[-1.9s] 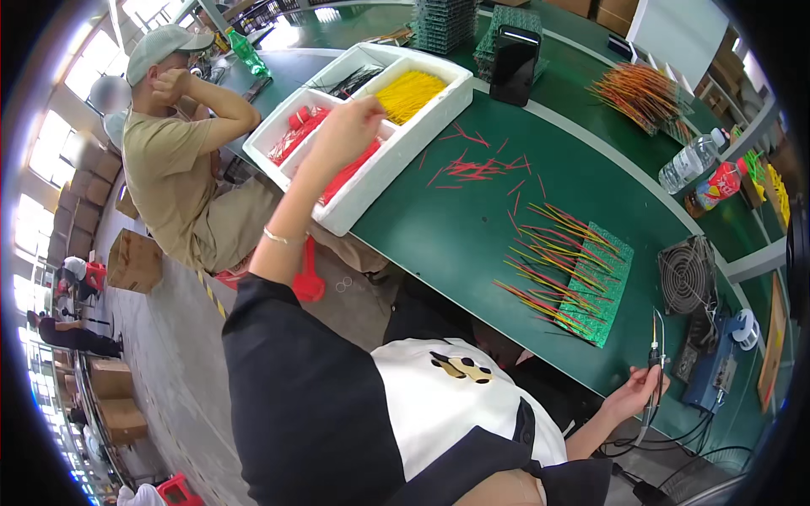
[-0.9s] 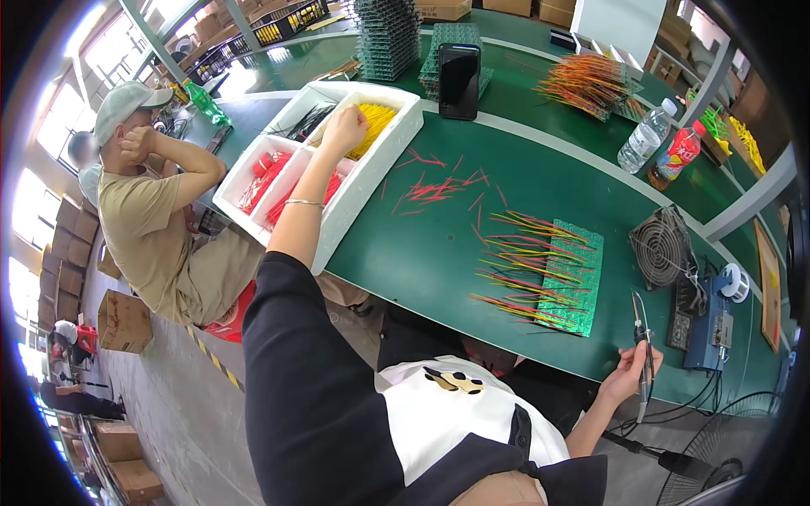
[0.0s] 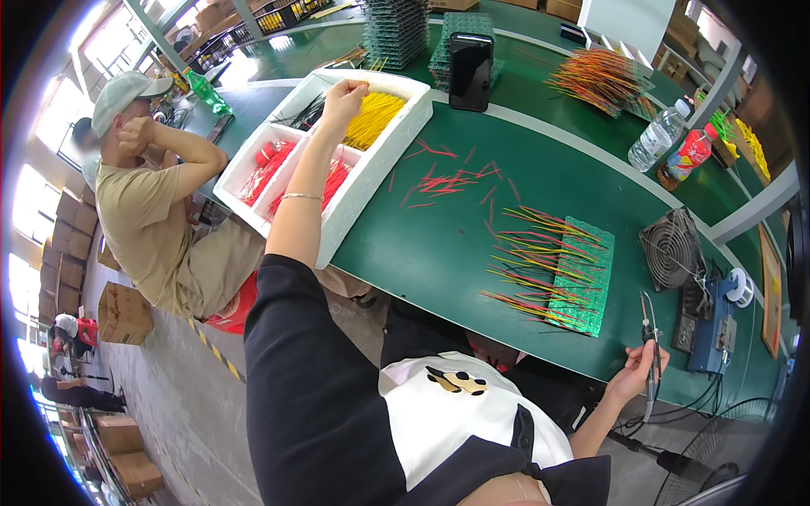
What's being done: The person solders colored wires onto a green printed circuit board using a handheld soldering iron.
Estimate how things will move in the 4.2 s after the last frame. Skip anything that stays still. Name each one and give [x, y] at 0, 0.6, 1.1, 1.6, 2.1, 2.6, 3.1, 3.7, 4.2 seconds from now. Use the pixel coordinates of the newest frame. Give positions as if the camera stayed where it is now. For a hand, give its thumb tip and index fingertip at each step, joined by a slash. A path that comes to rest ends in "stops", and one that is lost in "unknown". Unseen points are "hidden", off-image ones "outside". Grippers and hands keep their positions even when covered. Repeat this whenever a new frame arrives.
soldering iron: [651, 336] [646, 339] [665, 307] [660, 312] [654, 314] [632, 324] [629, 323] [665, 319] [665, 318]
small bunch of yellow wires: [373, 73] [341, 82] [533, 136] [585, 251] [579, 277] [580, 281] [580, 281] [590, 265] [589, 304]
left hand: [365, 86]/[368, 87] [356, 97]/[353, 96] [521, 136]/[519, 129] [577, 241]/[580, 239] [581, 264]/[582, 261] [580, 268]/[583, 263] [580, 267]/[581, 264] [584, 271]/[586, 257] [578, 303]/[582, 292]
right hand: [653, 341]/[650, 348] [648, 341]/[646, 349] [661, 304]/[661, 311] [656, 312]/[656, 317] [652, 315]/[653, 322] [632, 325]/[632, 332] [630, 324]/[629, 332] [664, 320]/[662, 326] [664, 318]/[661, 324]

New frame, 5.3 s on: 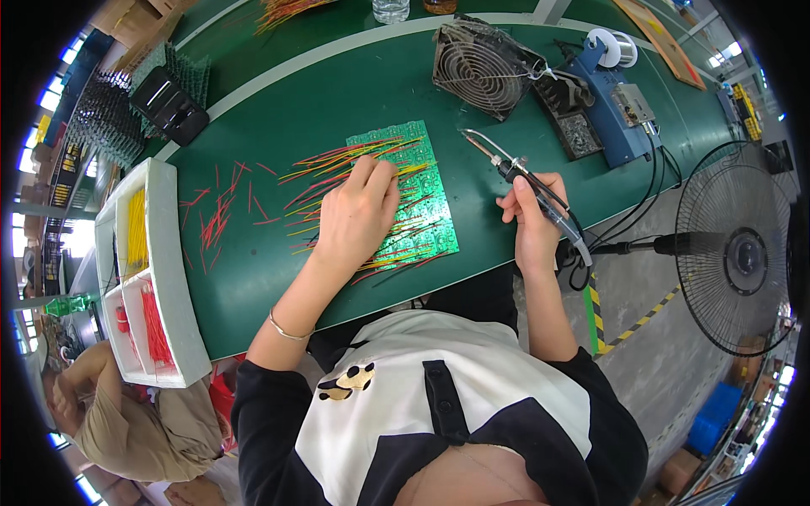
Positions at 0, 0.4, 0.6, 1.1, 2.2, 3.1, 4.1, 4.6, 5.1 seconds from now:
soldering iron: [516, 175] [515, 195] [508, 196] [499, 197] [518, 178] [510, 181] [499, 174] [528, 149] [525, 153]
green circuit board with wires: [405, 194] [405, 194] [405, 194] [405, 194] [405, 194] [405, 194] [405, 194] [389, 170] [392, 165]
small bunch of yellow wires: [406, 171] [403, 172] [404, 173] [406, 172] [405, 172] [426, 219] [424, 210] [419, 191] [396, 140]
left hand: [391, 181]/[387, 181] [387, 187]/[387, 183] [388, 188]/[389, 182] [388, 189]/[391, 182] [391, 185]/[389, 180] [416, 227]/[408, 222] [412, 217]/[406, 216] [405, 200]/[401, 196] [385, 165]/[382, 161]
right hand: [520, 178]/[525, 183] [519, 196]/[525, 202] [514, 197]/[521, 203] [506, 199]/[514, 204] [521, 182]/[524, 189] [512, 183]/[517, 189] [501, 175]/[509, 183] [528, 151]/[533, 158] [525, 156]/[530, 161]

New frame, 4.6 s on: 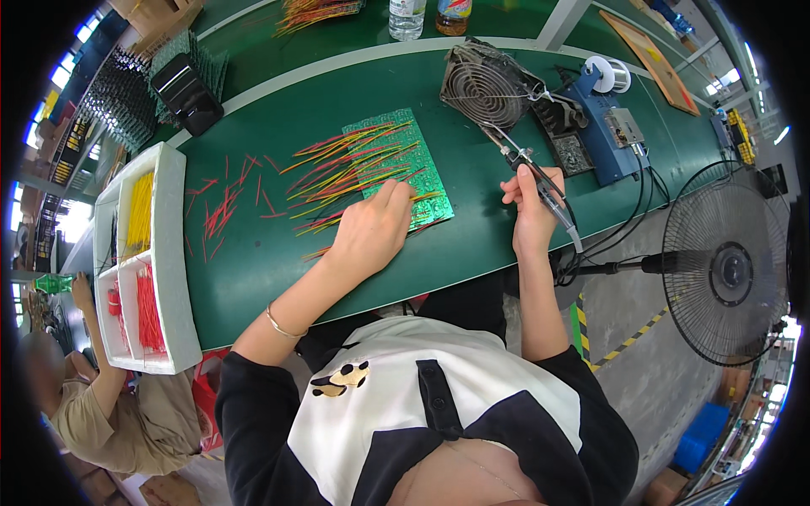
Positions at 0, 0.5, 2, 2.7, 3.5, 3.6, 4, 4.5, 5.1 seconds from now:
soldering iron: [524, 164] [522, 168] [488, 195] [512, 187] [524, 171] [522, 171] [522, 181] [504, 213] [501, 213]
small bunch of yellow wires: [421, 197] [403, 149] [410, 168] [409, 168] [404, 192] [421, 194] stops
left hand: [407, 205]/[405, 201] [391, 171]/[389, 167] [394, 180]/[395, 176] [392, 182]/[397, 176] [387, 200]/[391, 194] [400, 210]/[407, 202] [405, 200]/[402, 196] stops
right hand: [524, 166]/[528, 173] [521, 170]/[526, 176] [492, 197]/[499, 202] [516, 192]/[520, 198] [527, 175]/[529, 180] [526, 173]/[528, 179] [528, 184]/[528, 190] [512, 215]/[517, 221] [508, 215]/[514, 221]

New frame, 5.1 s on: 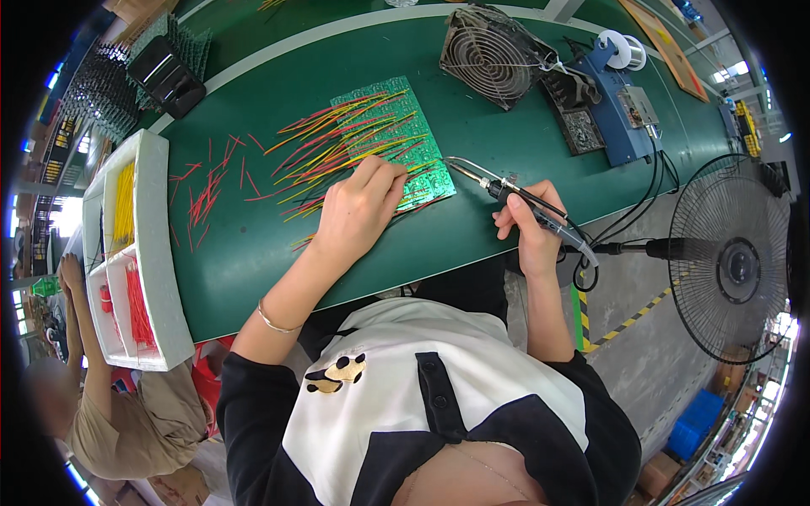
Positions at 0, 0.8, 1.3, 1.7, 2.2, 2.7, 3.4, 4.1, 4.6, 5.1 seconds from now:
soldering iron: [506, 192] [534, 148] [532, 152] [535, 148] [538, 145] [536, 149] [508, 189] [506, 186] [503, 187] [512, 187]
green circuit board with wires: [394, 144] [394, 144] [394, 144] [391, 133] [387, 116] [390, 131] stops
small bunch of yellow wires: [416, 168] [413, 169] [397, 205] [422, 188] [415, 149] [419, 160] stops
left hand: [402, 180]/[400, 176] [397, 181]/[397, 170] [391, 216]/[375, 206] [409, 194]/[397, 196] [400, 162]/[395, 154] [404, 168]/[405, 163] stops
right hand: [513, 195]/[519, 202] [539, 150]/[540, 159] [537, 155]/[538, 161] [541, 153]/[540, 157] [540, 152]/[544, 156] [538, 153]/[540, 158] [517, 190]/[523, 199] [515, 188]/[521, 197] [511, 189]/[518, 197] [522, 189]/[526, 197]

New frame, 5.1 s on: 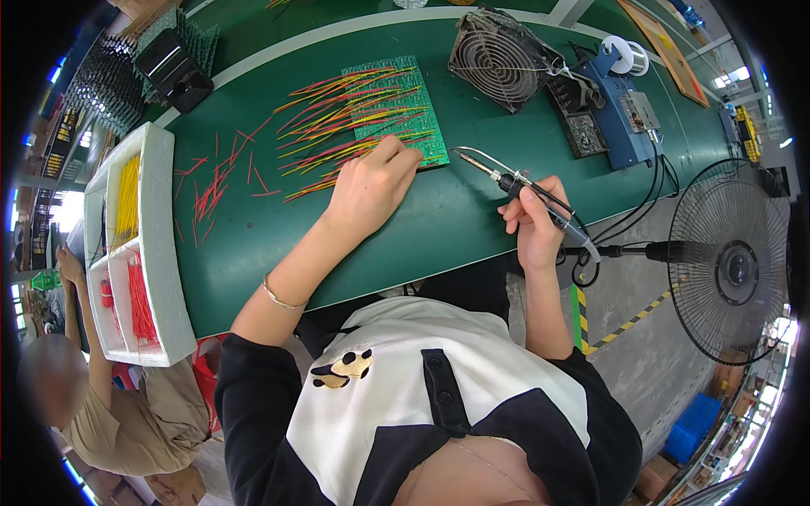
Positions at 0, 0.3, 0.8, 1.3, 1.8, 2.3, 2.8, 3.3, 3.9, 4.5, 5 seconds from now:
soldering iron: [516, 186] [522, 175] [535, 170] [533, 166] [531, 168] [529, 166] [530, 165] [528, 164] [531, 167] [540, 160] [545, 157]
small bunch of red wires: hidden hidden hidden hidden [139, 277] [113, 291] [114, 293] [111, 292] [97, 301] [312, 63] [377, 127]
right hand: [526, 188]/[529, 196] [531, 178]/[533, 186] [544, 173]/[542, 184] [543, 170]/[540, 181] [536, 170]/[535, 175] [535, 168]/[533, 173] [535, 168]/[533, 175] [535, 168]/[533, 173] [535, 171]/[535, 176] [543, 163]/[545, 167] [544, 159]/[545, 165]

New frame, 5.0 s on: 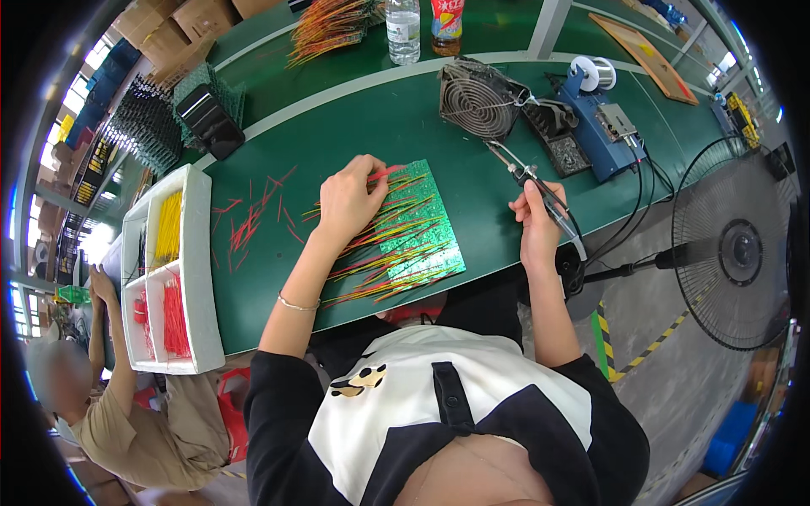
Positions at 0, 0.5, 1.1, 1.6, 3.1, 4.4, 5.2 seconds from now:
soldering iron: [530, 181] [515, 170] [507, 170] [485, 191] [523, 174] hidden [501, 184]
small bunch of red wires: [386, 172] [397, 160] [401, 173] [407, 174] [402, 167] [406, 175] [406, 174]
left hand: [383, 179]/[377, 174] [394, 176]/[394, 169] [397, 179]/[400, 170] stops
right hand: [529, 183]/[532, 188] [516, 172]/[520, 177] [512, 174]/[515, 181] [490, 191]/[497, 198] [528, 177]/[531, 183] unknown

